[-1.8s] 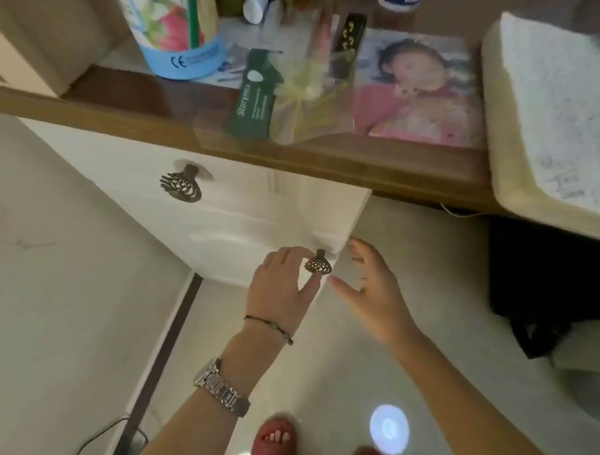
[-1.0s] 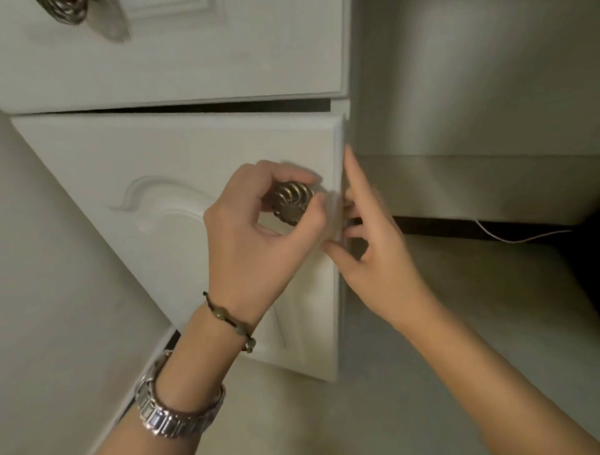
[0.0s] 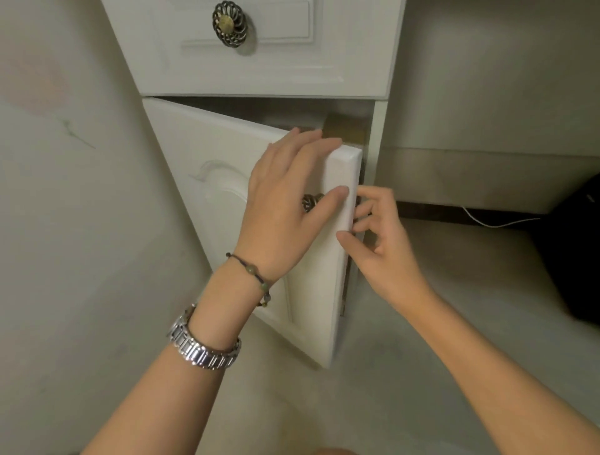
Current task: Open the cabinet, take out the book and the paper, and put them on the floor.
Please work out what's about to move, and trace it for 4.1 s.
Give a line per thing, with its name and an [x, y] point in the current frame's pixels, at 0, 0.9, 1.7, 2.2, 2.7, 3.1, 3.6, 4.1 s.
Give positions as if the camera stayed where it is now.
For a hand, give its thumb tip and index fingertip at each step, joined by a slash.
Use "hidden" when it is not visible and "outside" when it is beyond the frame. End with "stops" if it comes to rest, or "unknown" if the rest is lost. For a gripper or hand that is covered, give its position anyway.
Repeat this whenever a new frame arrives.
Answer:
white cabinet door: [239, 230] [183, 278] [159, 290] [151, 234] stops
left hand: [343, 184]/[338, 140] [42, 295]/[3, 253] outside [20, 287]/[24, 269] [213, 201]/[218, 195] [248, 185]/[252, 182] [283, 171]/[286, 168] [310, 155]/[313, 151]
right hand: [338, 230]/[349, 191] [62, 366]/[52, 181] outside [189, 229]/[187, 199] [307, 206]/[305, 178] [307, 197]/[308, 176] [307, 179]/[310, 164] [320, 173]/[331, 157]

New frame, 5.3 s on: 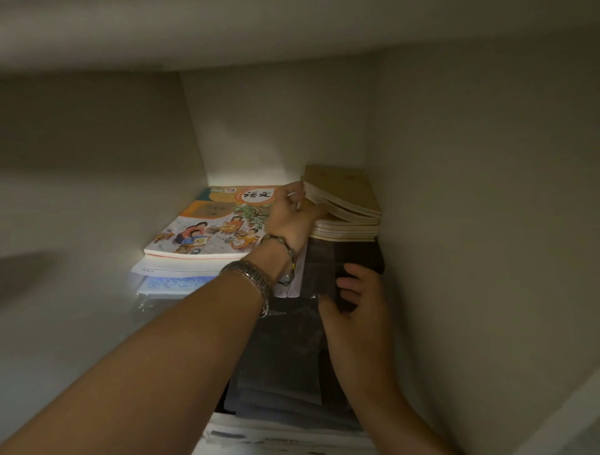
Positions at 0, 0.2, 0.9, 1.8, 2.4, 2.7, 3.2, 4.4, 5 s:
stack of yellow notebooks: [342, 190] [342, 194] [332, 215] [302, 313] outside outside outside outside outside
left hand: [327, 206]/[305, 188] [322, 187]/[301, 192] [305, 210]/[292, 206] [273, 325]/[264, 246] outside outside outside outside [262, 292]/[273, 286]
right hand: [318, 291]/[340, 258] [318, 295]/[336, 259] [326, 282]/[369, 250] [324, 311]/[355, 271] outside outside outside outside [296, 367]/[293, 341]

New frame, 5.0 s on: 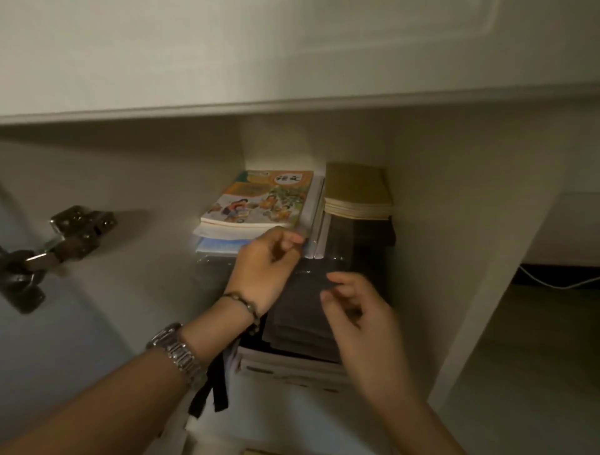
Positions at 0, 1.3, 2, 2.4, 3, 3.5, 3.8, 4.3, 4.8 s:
stack of yellow notebooks: [357, 190] [359, 191] [361, 188] [360, 189] [361, 204] [351, 238] [348, 241] [351, 248] [354, 255]
left hand: [296, 246]/[305, 242] [332, 215]/[340, 189] [339, 206]/[342, 186] [330, 205]/[337, 190] [332, 218]/[335, 197] [309, 254]/[317, 233] [313, 267]/[309, 222] [323, 234]/[319, 217] [325, 268]/[314, 225]
right hand: [321, 294]/[320, 276] [342, 272]/[350, 254] [344, 273]/[351, 254] [347, 274]/[353, 254] [357, 261]/[382, 241] [367, 255]/[391, 235] [364, 262]/[391, 235] [369, 279]/[389, 239] [367, 281]/[394, 245]

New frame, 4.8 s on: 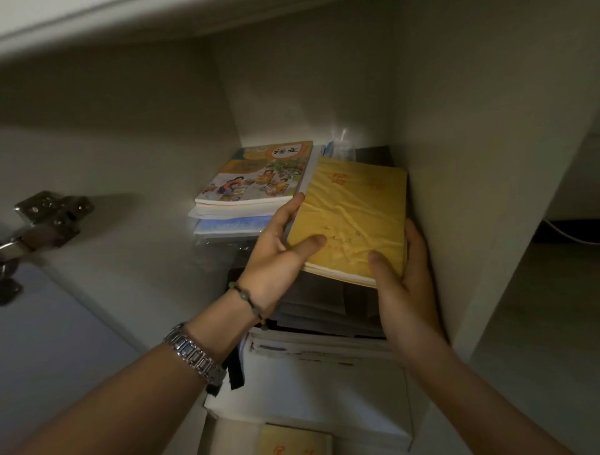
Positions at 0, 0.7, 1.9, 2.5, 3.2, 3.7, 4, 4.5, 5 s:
stack of yellow notebooks: [352, 220] outside outside outside stops
left hand: [323, 239]/[308, 194] [242, 453]/[222, 363] outside outside outside [244, 357]/[251, 335] [244, 274]/[253, 260] [267, 195]/[264, 187] [272, 202]/[266, 188]
right hand: [371, 250]/[400, 207] outside/[334, 389] outside outside outside [326, 353]/[324, 322] [308, 289]/[302, 262] [310, 237]/[304, 220] [308, 231]/[302, 215]

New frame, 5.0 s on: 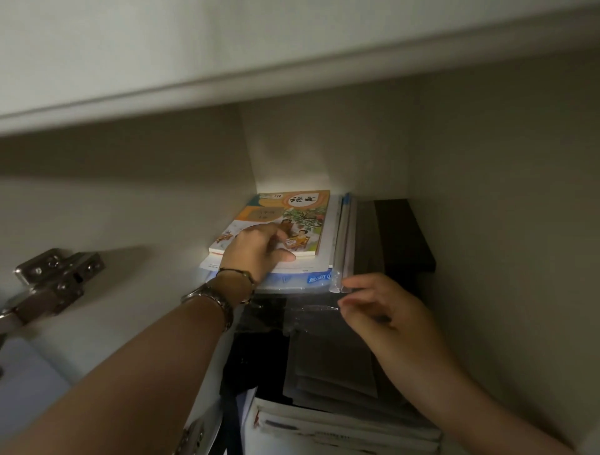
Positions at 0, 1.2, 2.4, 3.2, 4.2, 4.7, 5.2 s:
colorful Chinese textbook: [277, 221] [293, 256] [297, 277] [320, 377] outside outside outside
left hand: [293, 255]/[286, 239] [331, 284]/[313, 278] [262, 292]/[248, 268] [256, 429]/[247, 348] outside outside outside
right hand: [343, 299]/[336, 280] [351, 294]/[355, 279] [350, 303]/[346, 281] [382, 354]/[384, 309] outside outside outside

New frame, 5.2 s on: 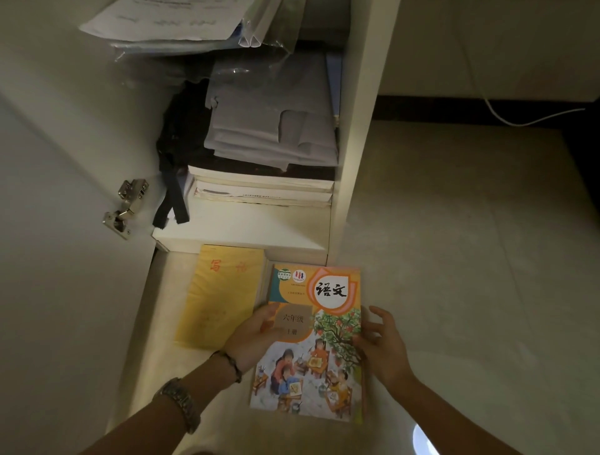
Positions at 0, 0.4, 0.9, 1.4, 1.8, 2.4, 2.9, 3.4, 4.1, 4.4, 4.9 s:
colorful Chinese textbook: [309, 342] [308, 342] [300, 340] [292, 346] [292, 346] hidden hidden hidden hidden hidden hidden
white worksheet papers: [169, 19] [169, 19] [169, 19] [169, 19] [169, 19] [169, 19] outside outside outside outside outside
left hand: [298, 327]/[292, 308] [267, 321]/[275, 305] [263, 321]/[270, 306] [236, 275]/[245, 267] [176, 178]/[182, 168] [178, 51]/[171, 26] [190, 21]/[189, 16] [202, 36]/[200, 16] [199, 29]/[203, 8] [196, 15]/outside [199, 11]/outside
right hand: [354, 337]/[367, 309] [339, 331]/[352, 308] [340, 339]/[352, 304] [314, 273]/[312, 261] [243, 162]/[239, 140] [234, 69]/[226, 44] [258, 45]/[251, 21] [254, 41]/[248, 13] [256, 44]/[249, 14] stops

